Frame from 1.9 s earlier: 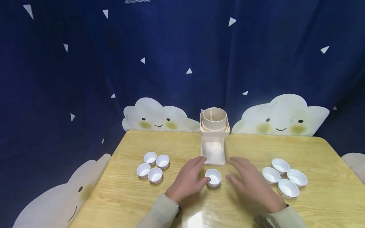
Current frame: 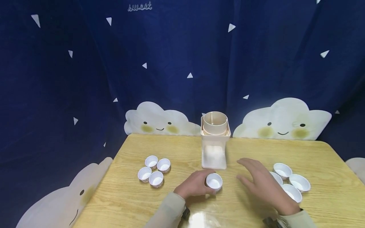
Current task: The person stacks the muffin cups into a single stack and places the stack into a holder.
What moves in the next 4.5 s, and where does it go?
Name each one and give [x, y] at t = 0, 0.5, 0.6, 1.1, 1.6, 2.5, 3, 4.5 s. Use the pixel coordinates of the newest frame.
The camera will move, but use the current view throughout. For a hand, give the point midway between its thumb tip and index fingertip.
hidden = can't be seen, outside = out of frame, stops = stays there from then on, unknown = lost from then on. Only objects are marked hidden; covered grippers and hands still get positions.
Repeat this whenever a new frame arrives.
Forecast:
right hand: [239, 168] [242, 168] [243, 168] [252, 167] [270, 166] [305, 168] [308, 179] [301, 182]

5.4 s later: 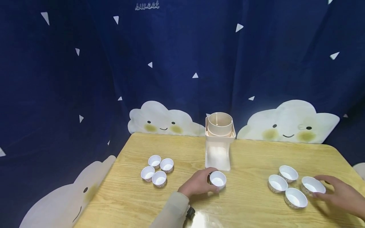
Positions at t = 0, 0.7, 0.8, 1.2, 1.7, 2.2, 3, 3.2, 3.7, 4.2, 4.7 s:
white muffin cup: [313, 186] [314, 175] [313, 174] [301, 169] [283, 167] [264, 167] [246, 167] [240, 169] [228, 170] [220, 172] [219, 173]
right hand: [314, 187] [315, 174] [314, 173] [302, 167] [283, 167] [264, 166] [247, 165] [241, 168] [229, 169] [221, 171] [221, 172]

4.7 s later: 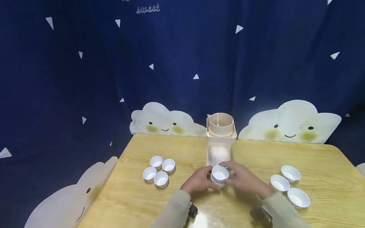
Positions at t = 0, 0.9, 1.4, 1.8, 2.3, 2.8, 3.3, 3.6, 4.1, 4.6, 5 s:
right hand: [222, 172] [222, 174] [225, 172] [239, 170] [273, 162] [289, 165] [295, 167] [297, 170] [292, 172] [292, 173] [295, 170]

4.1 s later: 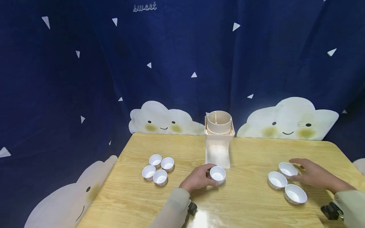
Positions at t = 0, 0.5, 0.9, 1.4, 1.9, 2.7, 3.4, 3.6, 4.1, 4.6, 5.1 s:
white muffin cup: [288, 170] [288, 170] [291, 168] [291, 160] [280, 159] [262, 163] [244, 164] [241, 164] [232, 165] [224, 168] [219, 169]
right hand: [290, 169] [290, 169] [293, 167] [294, 160] [283, 160] [263, 163] [246, 163] [243, 163] [235, 164] [226, 167] [223, 169]

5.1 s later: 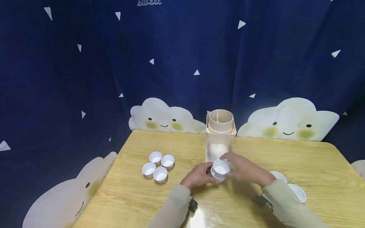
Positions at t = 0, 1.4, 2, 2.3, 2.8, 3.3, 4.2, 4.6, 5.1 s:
right hand: [224, 168] [224, 168] [240, 160] [252, 156] [267, 161] [286, 167] [296, 180] [294, 188] [295, 190]

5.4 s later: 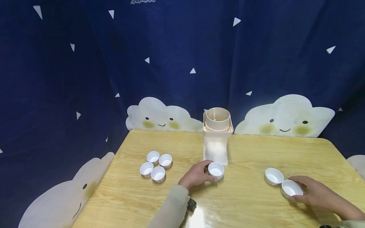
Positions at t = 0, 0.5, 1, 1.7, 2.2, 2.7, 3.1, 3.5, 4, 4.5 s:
white muffin cup: [292, 189] [292, 189] [298, 186] [297, 170] [284, 164] [267, 163] [252, 165] [247, 163] [241, 163] [232, 165]
right hand: [291, 187] [292, 187] [297, 185] [297, 168] [284, 163] [266, 162] [253, 163] [248, 160] [242, 160] [232, 163]

